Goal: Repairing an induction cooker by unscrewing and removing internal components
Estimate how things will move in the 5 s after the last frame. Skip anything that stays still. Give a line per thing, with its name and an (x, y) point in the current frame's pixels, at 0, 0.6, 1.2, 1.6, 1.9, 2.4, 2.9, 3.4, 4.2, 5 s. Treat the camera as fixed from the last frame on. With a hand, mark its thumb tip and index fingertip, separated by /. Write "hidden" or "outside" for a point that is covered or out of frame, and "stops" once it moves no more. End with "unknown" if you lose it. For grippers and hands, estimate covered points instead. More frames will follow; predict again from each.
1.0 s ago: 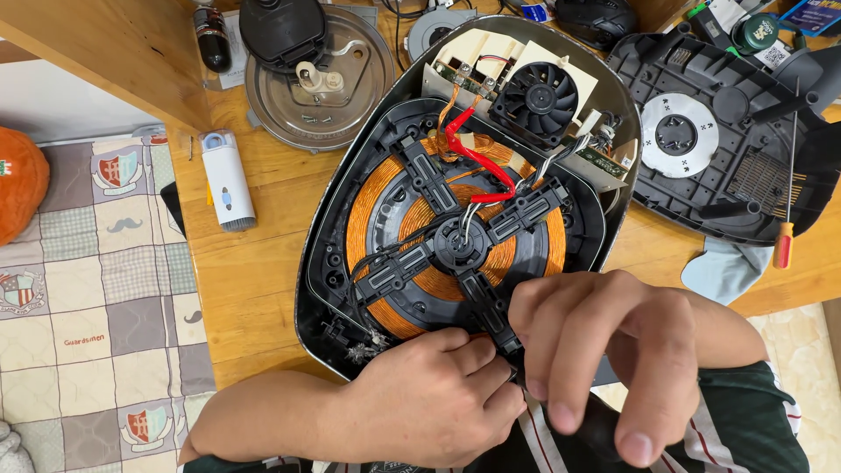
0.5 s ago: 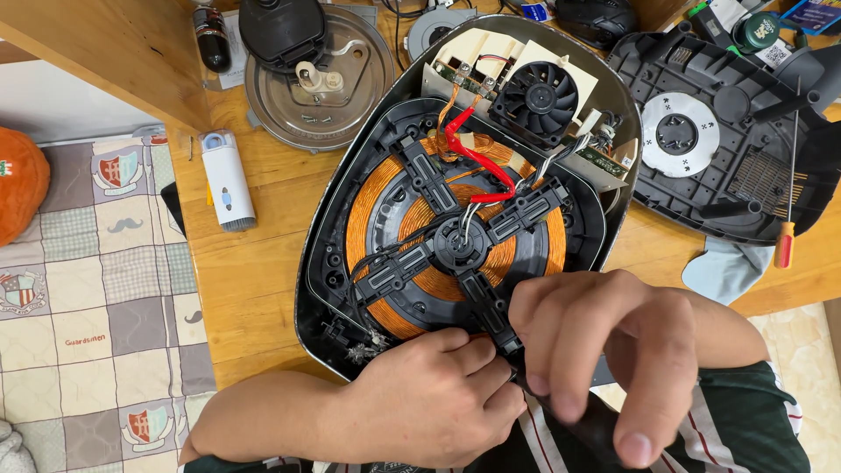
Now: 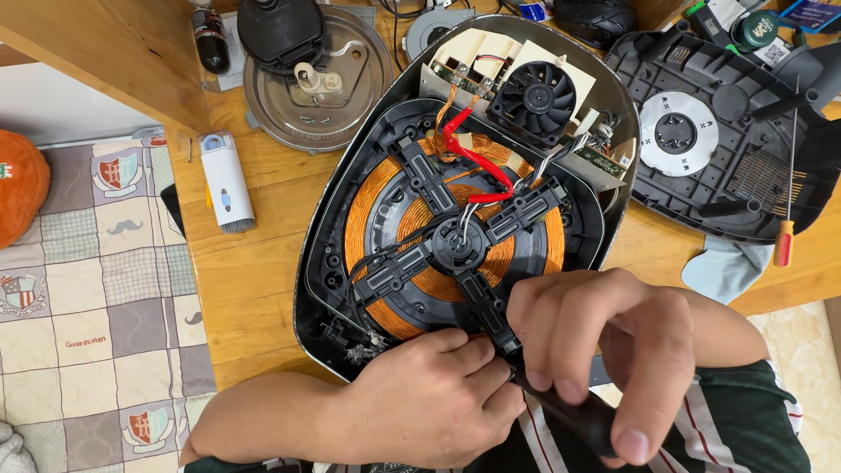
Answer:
right hand: (631, 455)/(635, 449) (640, 452)/(629, 452) (636, 444)/(626, 445) (631, 446)/(628, 447) (633, 448)/(630, 450) (630, 443)/(624, 447) (604, 456)/(625, 445) (621, 449)/(626, 444) (627, 441)/(626, 442) (626, 444)/(623, 439)

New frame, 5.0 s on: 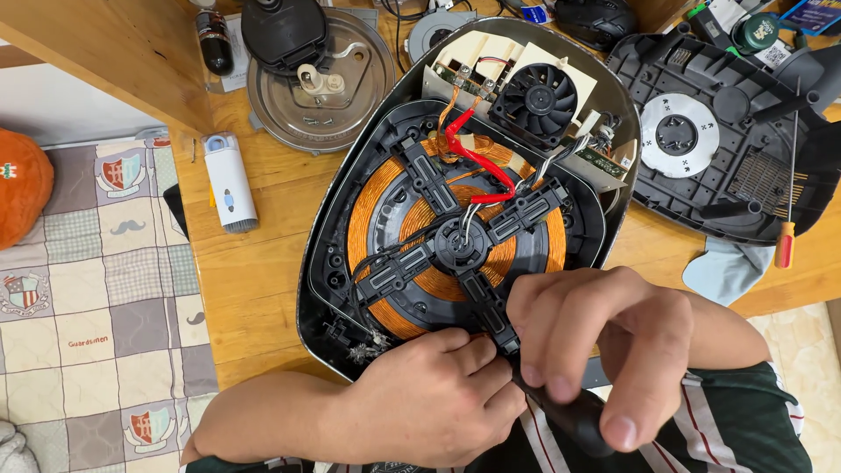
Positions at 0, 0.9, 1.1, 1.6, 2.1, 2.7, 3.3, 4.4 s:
right hand: (625, 442)/(622, 437) (635, 442)/(627, 438) (632, 447)/(631, 437) (645, 441)/(632, 441) (638, 438)/(633, 440) (627, 446)/(633, 438) (644, 432)/(633, 439) (644, 456)/(649, 447)

